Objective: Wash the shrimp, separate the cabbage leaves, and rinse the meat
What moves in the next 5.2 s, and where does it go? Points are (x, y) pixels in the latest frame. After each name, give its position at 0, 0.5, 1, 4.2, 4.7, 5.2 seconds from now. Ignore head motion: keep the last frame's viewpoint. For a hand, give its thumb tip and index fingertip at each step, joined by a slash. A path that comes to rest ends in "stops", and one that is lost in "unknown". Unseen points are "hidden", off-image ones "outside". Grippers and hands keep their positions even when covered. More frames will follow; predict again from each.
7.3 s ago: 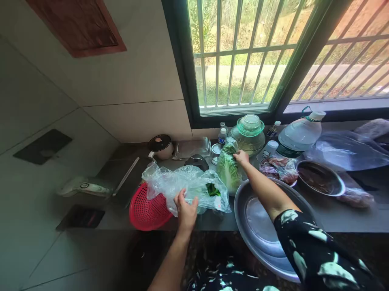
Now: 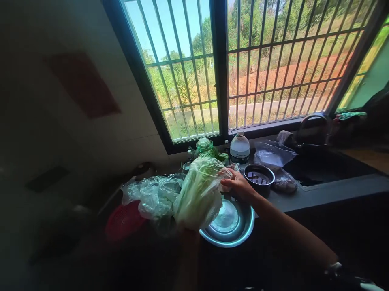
napa cabbage head: (198, 192) (204, 198) (203, 183) hidden (246, 177) (258, 186)
small clear plastic bag: (202, 192) (203, 199) (203, 200) hidden (195, 166) (193, 172)
right hand: (220, 180)/(219, 176) (201, 183)/(200, 181) (227, 198)/(218, 185) unknown

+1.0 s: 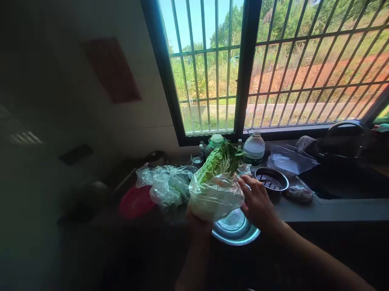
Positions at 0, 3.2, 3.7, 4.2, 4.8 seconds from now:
napa cabbage head: (216, 179) hidden (260, 180) (273, 191) (221, 174)
small clear plastic bag: (215, 196) hidden (207, 161) (204, 168) (204, 168)

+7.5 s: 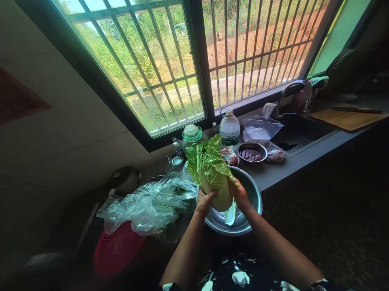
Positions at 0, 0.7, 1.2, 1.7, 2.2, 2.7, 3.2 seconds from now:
napa cabbage head: (213, 173) (204, 182) (200, 177) (195, 179) (205, 179) (204, 180) (209, 176)
cabbage leaf: hidden (229, 161) (268, 177) (245, 200) (226, 220) stops
left hand: (216, 191)/(208, 181) (204, 193)/(207, 186) (198, 188)/(203, 182) (187, 190)/(202, 183) (207, 190)/(212, 183) (212, 193)/(212, 181) (216, 190)/(216, 181)
right hand: (230, 181)/(227, 176) (234, 184)/(233, 170) (249, 189)/(249, 182) unknown

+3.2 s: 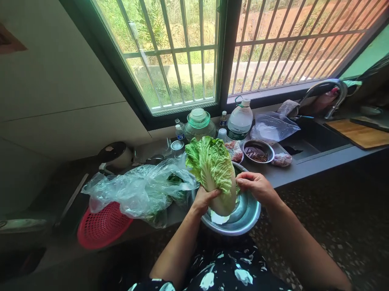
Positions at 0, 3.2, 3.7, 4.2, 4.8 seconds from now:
napa cabbage head: (214, 173) (256, 179) (230, 181) (215, 185) (214, 180)
left hand: (221, 192)/(220, 179) (273, 180)/(252, 186) (247, 187)/(227, 183) (226, 198)/(220, 189) (229, 199)/(213, 190)

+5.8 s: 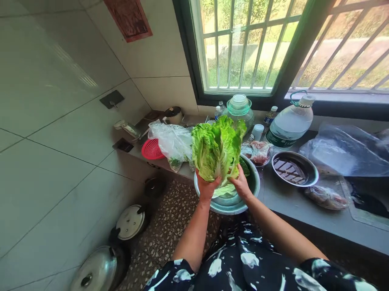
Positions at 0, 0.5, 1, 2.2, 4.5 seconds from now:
napa cabbage head: (213, 152) (178, 163) (181, 163) (217, 166) (220, 168)
cabbage leaf: (233, 145) (257, 172) (230, 178) (249, 172) (249, 172)
left hand: (221, 176)/(204, 163) (201, 174)/(190, 167) (184, 182)/(190, 170) (221, 181)/(215, 170) unknown
right hand: (228, 176)/(233, 162) (227, 178)/(225, 173) (220, 188)/(224, 192) (226, 176)/(226, 168) (228, 172)/(227, 169)

